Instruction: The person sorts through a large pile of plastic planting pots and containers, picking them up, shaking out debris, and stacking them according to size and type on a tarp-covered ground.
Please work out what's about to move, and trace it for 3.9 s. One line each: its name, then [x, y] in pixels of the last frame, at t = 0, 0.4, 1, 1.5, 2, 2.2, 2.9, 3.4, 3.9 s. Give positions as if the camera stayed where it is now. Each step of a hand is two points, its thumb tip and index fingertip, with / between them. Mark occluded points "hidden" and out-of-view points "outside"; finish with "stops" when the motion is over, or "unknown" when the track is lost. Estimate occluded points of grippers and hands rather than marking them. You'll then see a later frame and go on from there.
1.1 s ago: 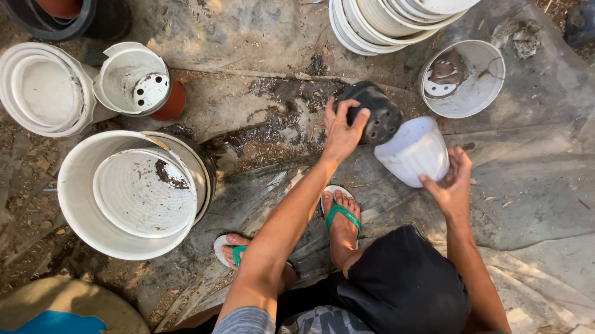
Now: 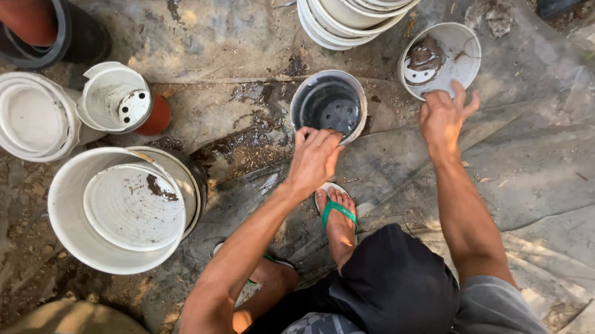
small black plastic pot: [330, 109] [271, 88] [286, 100] [275, 107] [272, 102] [329, 119] [367, 112] [409, 106] [409, 106]
small white plastic pot: [328, 106] [273, 85] [285, 97] [274, 105] [273, 99] [333, 114] [367, 111] [411, 104] [411, 104]
small white plastic pot: [440, 61] [395, 92] [410, 98] [371, 107] [344, 96] hidden hidden hidden hidden
stack of large white pots: [125, 208] [125, 208] [125, 208] [125, 208] [125, 208] [125, 208] [125, 208] [125, 204] [152, 196]
left hand: [339, 149]/[340, 138] [290, 127]/[287, 115] [298, 141]/[301, 131] [286, 146]/[293, 131] [295, 146]/[301, 132] [329, 163]/[340, 148] [266, 161]/[251, 133] [85, 226]/[87, 221] [101, 221]/[110, 211]
right hand: [421, 105]/[427, 90] [432, 106]/[418, 92] [435, 106]/[423, 94] [380, 141]/[388, 130] [341, 143]/[344, 115] [378, 129]/[375, 102] [386, 125]/[389, 110] [437, 113]/[427, 113] [237, 178]/[232, 161]

